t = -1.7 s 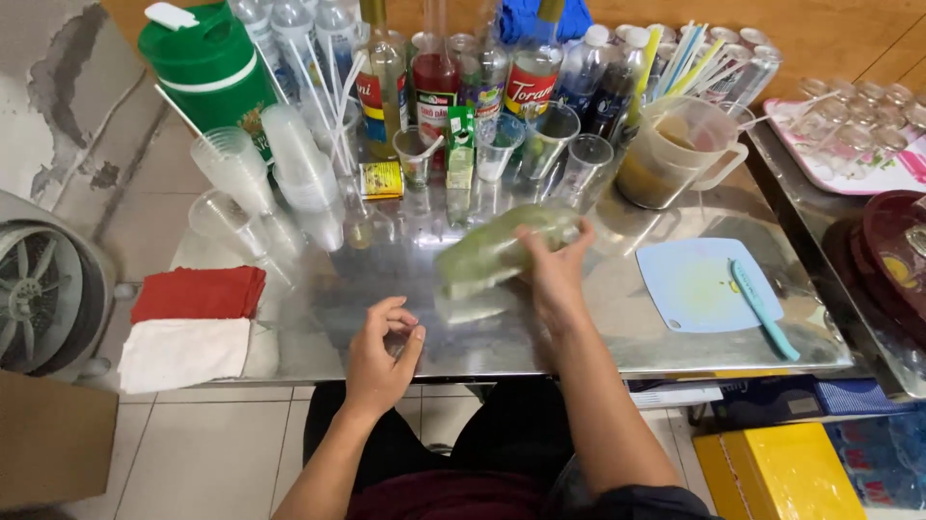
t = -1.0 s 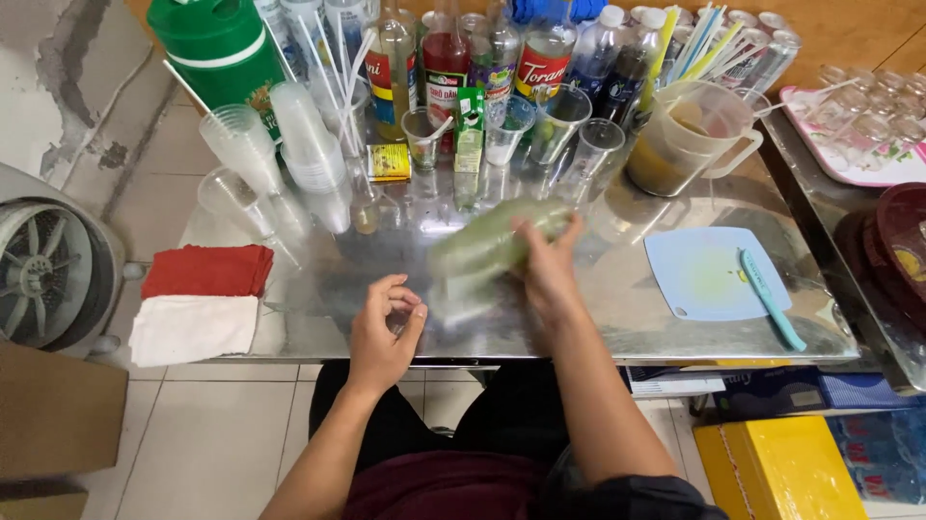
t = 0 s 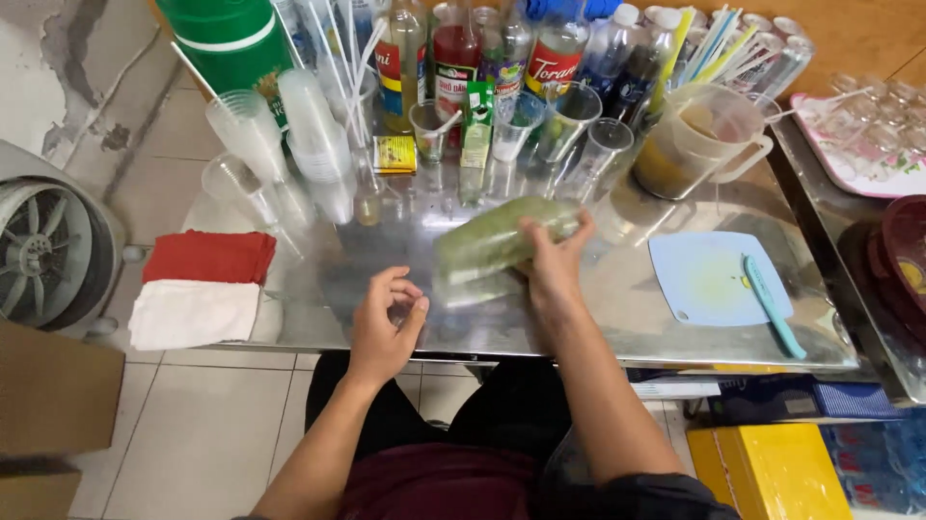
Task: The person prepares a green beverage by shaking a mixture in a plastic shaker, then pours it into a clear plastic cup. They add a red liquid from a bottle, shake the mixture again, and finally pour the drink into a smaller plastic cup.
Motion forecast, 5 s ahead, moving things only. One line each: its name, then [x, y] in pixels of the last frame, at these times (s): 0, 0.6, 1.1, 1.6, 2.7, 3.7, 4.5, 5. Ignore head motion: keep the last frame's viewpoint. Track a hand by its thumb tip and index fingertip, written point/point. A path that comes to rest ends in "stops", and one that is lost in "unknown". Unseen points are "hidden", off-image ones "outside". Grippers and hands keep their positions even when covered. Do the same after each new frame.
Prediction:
translucent plastic shaker: [503, 238] [502, 222] [520, 220] [515, 231] [524, 215] [545, 205] [557, 204] [549, 202]
small clear shaker cap: [573, 220] [575, 209] hidden hidden [601, 214] [627, 193] [639, 197] [637, 189]
right hand: [530, 215]/[583, 208] [533, 207]/[581, 198] [559, 207]/[584, 213] [560, 202]/[559, 193] [561, 202]/[601, 199] [570, 201]/[623, 181] [569, 199]/[647, 194] [588, 192]/[617, 209]

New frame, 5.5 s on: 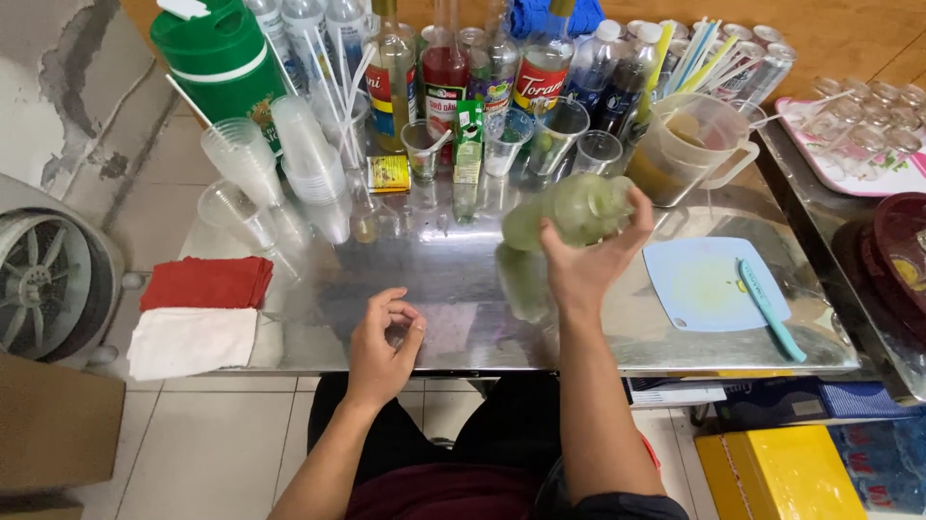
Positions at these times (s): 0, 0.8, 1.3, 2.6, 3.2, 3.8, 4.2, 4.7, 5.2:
translucent plastic shaker: [564, 214] [560, 215] [586, 215] [570, 286] [475, 295] [520, 305] [508, 308] [466, 286] [444, 280]
small clear shaker cap: [619, 196] [637, 213] hidden [657, 280] [567, 295] [601, 304] [587, 301] [551, 290] [526, 271]
left hand: [419, 323]/[405, 296] [416, 321]/[402, 294] [411, 311]/[395, 286] [555, 347]/[491, 275] [460, 325]/[395, 306] [512, 339]/[434, 300] [494, 332]/[423, 303] [454, 297]/[388, 280] [443, 290]/[370, 286]
right hand: [548, 220]/[645, 191] [586, 209]/[637, 210] [629, 230]/[645, 252] [630, 274]/[665, 276] [537, 303]/[575, 283] [573, 293]/[602, 277] [554, 290]/[592, 278] [509, 299]/[558, 272] [516, 291]/[546, 257]

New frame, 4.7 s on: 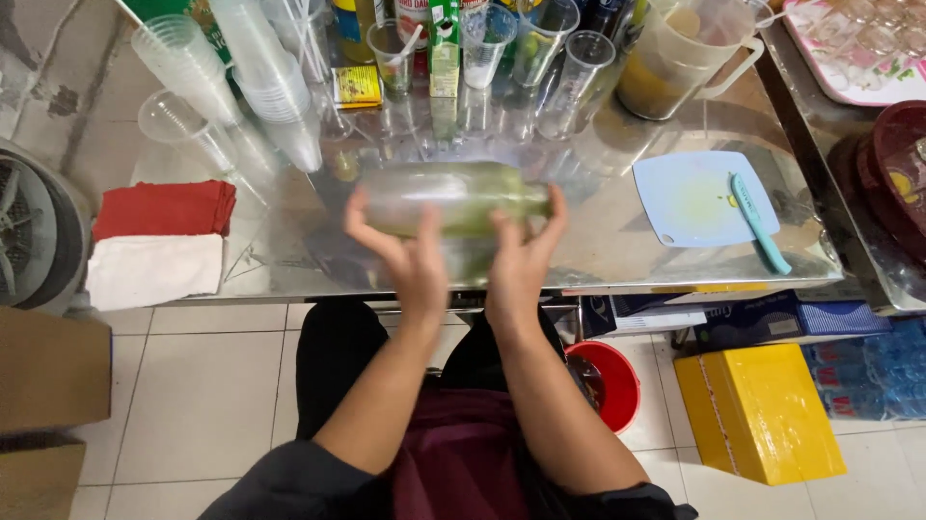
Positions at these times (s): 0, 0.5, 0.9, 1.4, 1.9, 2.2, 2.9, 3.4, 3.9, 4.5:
translucent plastic shaker: [449, 199] [424, 192] [432, 177] [435, 164] [306, 177] [549, 183] [487, 172] [368, 184] [395, 184] [461, 178]
small clear shaker cap: [538, 199] [512, 179] [522, 163] [523, 161] [401, 156] [631, 167] [572, 157] [448, 171] [482, 170] [543, 159]
left hand: [435, 208]/[364, 193] [422, 201]/[344, 199] [440, 195]/[362, 185] [419, 163]/[357, 155] [283, 191]/[219, 205] [555, 263]/[467, 189] [492, 227]/[408, 188] [342, 188]/[294, 207] [380, 205]/[318, 213] [457, 245]/[379, 198]
right hand: [495, 212]/[547, 183] [502, 202]/[534, 167] [525, 190]/[552, 157] [535, 175]/[557, 149] [392, 199]/[437, 138] [621, 156]/[634, 150] [555, 169]/[580, 159] [428, 221]/[472, 162] [461, 205]/[512, 159] [538, 179]/[551, 159]

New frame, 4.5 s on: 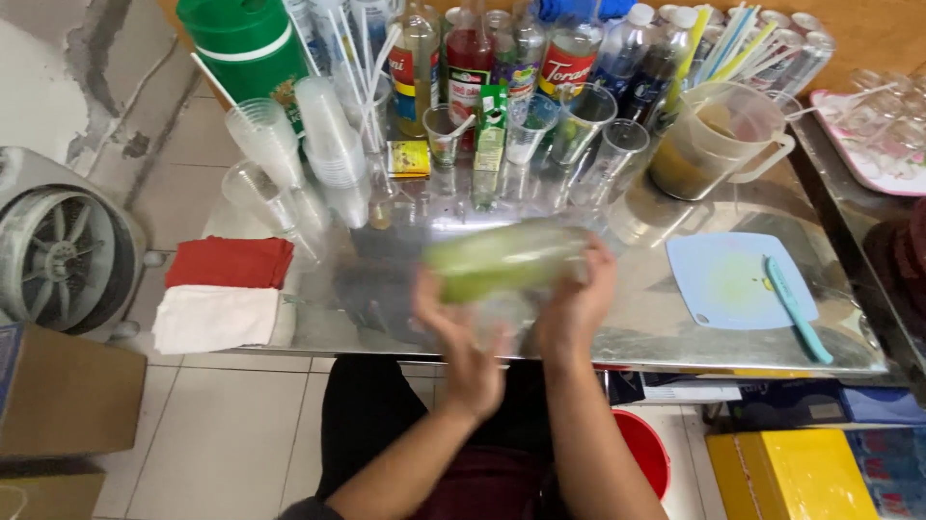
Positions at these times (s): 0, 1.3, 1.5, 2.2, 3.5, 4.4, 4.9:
translucent plastic shaker: [506, 259] [517, 243] [531, 227] [456, 223] [530, 223] [498, 174] [510, 203]
small clear shaker cap: [584, 247] [647, 244] [663, 203] [579, 222] hidden hidden [539, 228]
left hand: [503, 325]/[431, 274] [478, 299]/[377, 240] [513, 340]/[405, 230] [449, 257]/[346, 225] [487, 188]/[530, 164] [480, 130]/[528, 137] [473, 141]/[530, 148]
right hand: [577, 261]/[590, 242] [586, 294]/[652, 228] [656, 260]/[677, 190] [565, 249]/[610, 204] [478, 322]/[487, 309] [486, 236]/[485, 201] [510, 244]/[508, 166]

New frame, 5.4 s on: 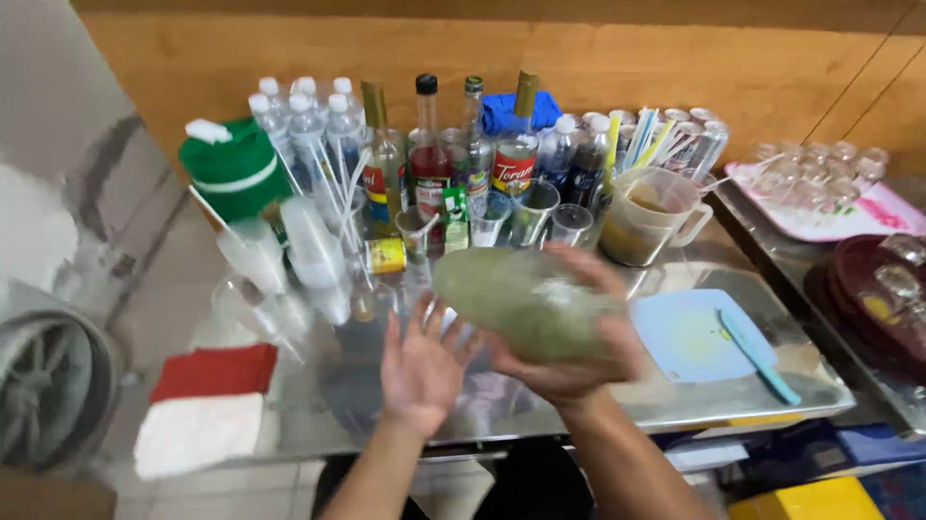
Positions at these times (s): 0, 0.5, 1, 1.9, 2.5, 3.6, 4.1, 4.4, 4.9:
translucent plastic shaker: [524, 300] [643, 220] [518, 275] [485, 300] [490, 279] [431, 293] stops
small clear shaker cap: [600, 291] [714, 281] [585, 257] [553, 291] [560, 258] [440, 256] stops
clear plastic cup: [245, 306] [245, 306] [245, 306] [245, 306] [245, 306] [377, 348] [390, 353] [394, 362] [391, 366]
left hand: [388, 314]/[425, 297] [368, 324]/[406, 308] [351, 347]/[393, 328] [294, 377]/[333, 350] [181, 344]/[165, 333] [407, 359]/[349, 310] [416, 369]/[364, 319] [422, 387]/[377, 331] [421, 391]/[373, 331]
right hand: [487, 353]/[610, 313] [683, 245]/[713, 263] [550, 259]/[590, 247] [536, 280]/[564, 287] [494, 263]/[557, 244] [414, 271]/[447, 256] [424, 281]/[440, 239] [428, 277]/[434, 260] [417, 283]/[438, 257]

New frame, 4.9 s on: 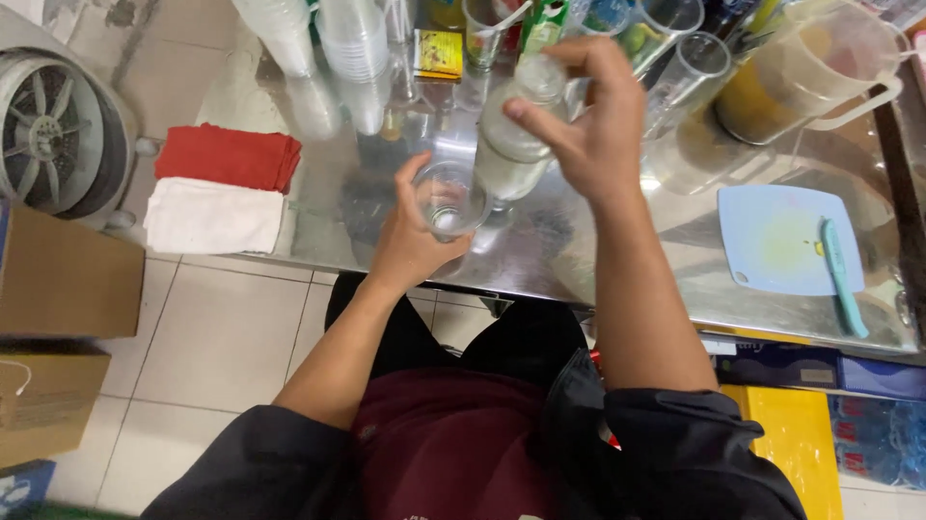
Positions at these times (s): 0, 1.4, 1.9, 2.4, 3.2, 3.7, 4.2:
translucent plastic shaker: [518, 127] [518, 149] [506, 127] [524, 101] hidden hidden outside
small clear shaker cap: [540, 75] [589, 176] stops
clear plastic cup: [449, 201] [418, 178] [407, 166] [423, 164] [490, 96] [525, 74] [527, 70]
left hand: [473, 236]/[430, 154] [465, 206]/[381, 144] [446, 194]/[384, 159] [445, 199]/[405, 144] [502, 141]/[462, 72] [539, 123]/[490, 36] [542, 121]/[488, 31]
right hand: [506, 99]/[543, 65] [550, 196]/[601, 108] [486, 181]/[544, 101] [558, 132]/[541, 41] unknown

